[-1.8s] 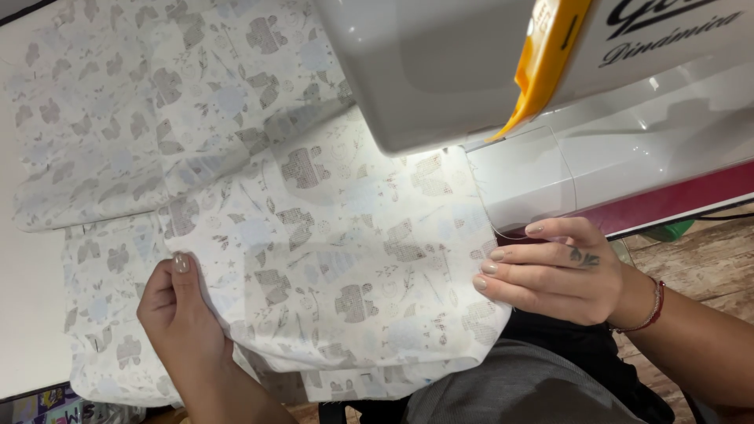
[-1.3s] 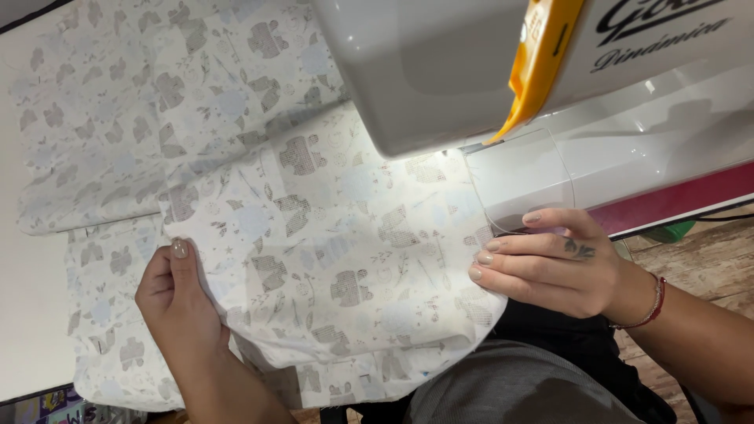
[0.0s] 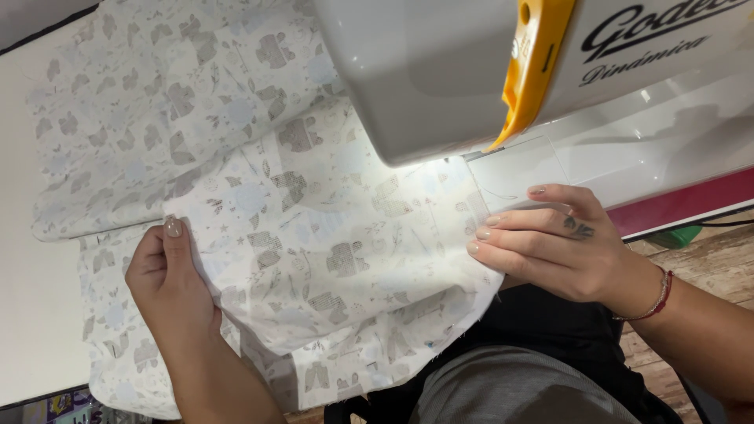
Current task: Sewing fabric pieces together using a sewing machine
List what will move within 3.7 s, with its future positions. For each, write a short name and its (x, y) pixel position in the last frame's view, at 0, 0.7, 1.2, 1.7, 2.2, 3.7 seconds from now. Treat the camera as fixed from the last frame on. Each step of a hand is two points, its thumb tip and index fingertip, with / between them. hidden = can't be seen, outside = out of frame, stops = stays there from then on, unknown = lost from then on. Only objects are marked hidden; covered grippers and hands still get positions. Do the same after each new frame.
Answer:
white animal-print fabric with beige backing: (259, 203) (255, 194) (251, 189) (250, 189) (246, 195) (262, 257)
left hand: (166, 218)/(185, 263) (161, 194)/(176, 245) (162, 168)/(170, 218) (163, 161)/(174, 208) (161, 155)/(167, 207) (95, 293)/(122, 284)
right hand: (485, 242)/(473, 250) (493, 274)/(472, 238) (488, 237)/(468, 228) (485, 228)/(465, 216) (498, 228)/(462, 210) (531, 330)/(465, 279)

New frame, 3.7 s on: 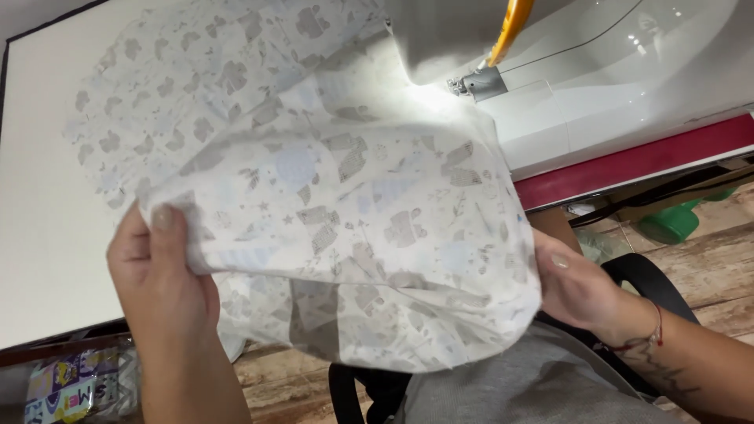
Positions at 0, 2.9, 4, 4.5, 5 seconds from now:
white animal-print fabric with beige backing: (309, 183) (283, 146) (295, 154) stops
left hand: (167, 205)/(188, 201) (228, 245)/(237, 261) (212, 256)/(234, 268) (199, 249)/(218, 270) (197, 243)/(215, 273)
right hand: (541, 252)/(481, 221) (718, 95)/(752, 54) (496, 204)/(478, 221) (487, 260)/(486, 262) (495, 275)/(491, 277)

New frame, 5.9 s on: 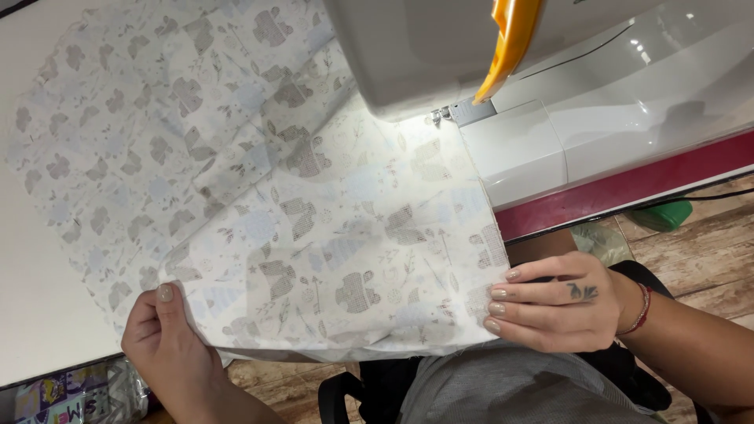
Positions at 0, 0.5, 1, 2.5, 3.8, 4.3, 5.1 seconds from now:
white animal-print fabric with beige backing: (262, 183) (260, 178) (260, 174) (262, 170) (257, 167) (254, 162) (253, 162)
left hand: (163, 283)/(185, 310) (158, 265)/(179, 298) (155, 253)/(174, 288) (146, 217)/(165, 253) (132, 179)/(142, 228) (126, 171)/(138, 221) (125, 153)/(129, 203)
right hand: (495, 324)/(489, 323) (493, 317)/(488, 319) (487, 300)/(485, 302) (485, 249)/(475, 254) (489, 221)/(468, 220) (487, 222)/(466, 209) (491, 202)/(460, 188)

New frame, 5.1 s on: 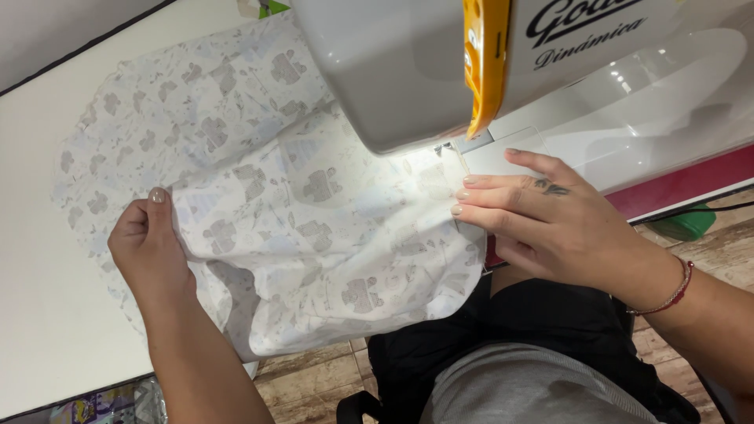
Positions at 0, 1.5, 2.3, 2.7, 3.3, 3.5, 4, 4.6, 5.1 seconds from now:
white animal-print fabric with beige backing: (269, 194) (285, 206) (337, 228) (355, 240) (365, 309) (387, 291) (389, 293) (364, 284) (340, 280)
left hand: (155, 191)/(159, 236) (163, 250)/(168, 226) (204, 226)/(191, 185) (230, 300)/(228, 290) outside outside outside (264, 333)/(271, 362) (204, 322)/(225, 355)
right hand: (489, 222)/(458, 211) (468, 302)/(473, 253) (626, 304)/(589, 275) (648, 223)/(655, 226) (579, 251)/(556, 223) (588, 234)/(613, 251) (567, 263)/(540, 245) (523, 253)/(508, 238) (536, 242)/(516, 216)

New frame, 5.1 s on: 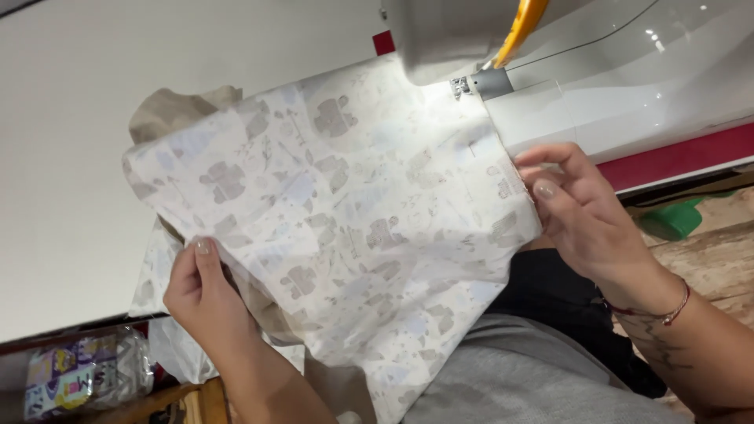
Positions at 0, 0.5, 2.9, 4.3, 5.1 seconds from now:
white animal-print fabric with beige backing: (336, 224) (329, 218) (319, 222) (311, 245) (315, 229)
left hand: (200, 243)/(218, 277) (478, 250)/(432, 166) (323, 284)/(326, 271) (246, 279)/(260, 295) (239, 270)/(261, 295)
right hand: (531, 193)/(515, 168) (474, 192)/(490, 133) outside/(740, 137) (500, 218)/(497, 214) (504, 253)/(505, 253)

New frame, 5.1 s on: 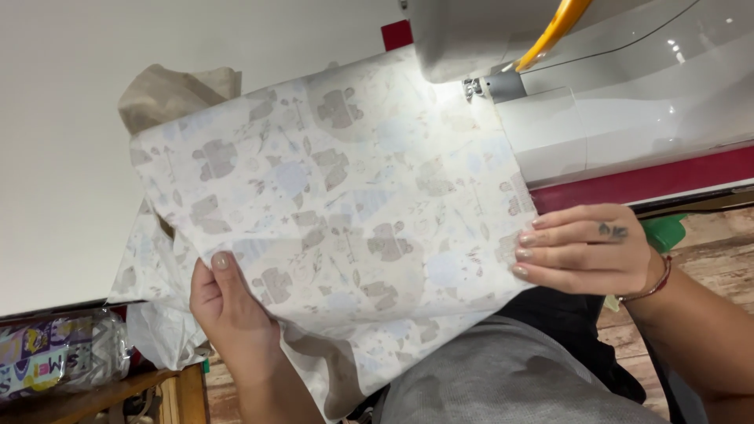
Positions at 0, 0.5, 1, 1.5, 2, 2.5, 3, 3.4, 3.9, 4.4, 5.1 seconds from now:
white animal-print fabric with beige backing: (324, 218) (319, 221) (322, 217) (322, 219) (322, 213) (321, 208) (320, 206) (317, 202) stops
left hand: (217, 254)/(237, 286) (178, 229)/(199, 241) (173, 230)/(189, 271) (167, 219)/(171, 267) (166, 201)/(174, 244) (168, 189)/(172, 232) (169, 175)/(184, 201) (169, 164)/(187, 186) (169, 152)/(184, 178) (168, 142)/(183, 174) (164, 131)/(172, 170)
right hand: (516, 271)/(518, 271) (493, 306)/(489, 308) (496, 310)/(495, 312) (493, 310)/(492, 312) (491, 305)/(491, 307) (492, 291)/(489, 295) (497, 278)/(486, 281) (491, 264)/(484, 270) (490, 251)/(486, 259) (491, 251)/(484, 254) (492, 235)/(483, 236)

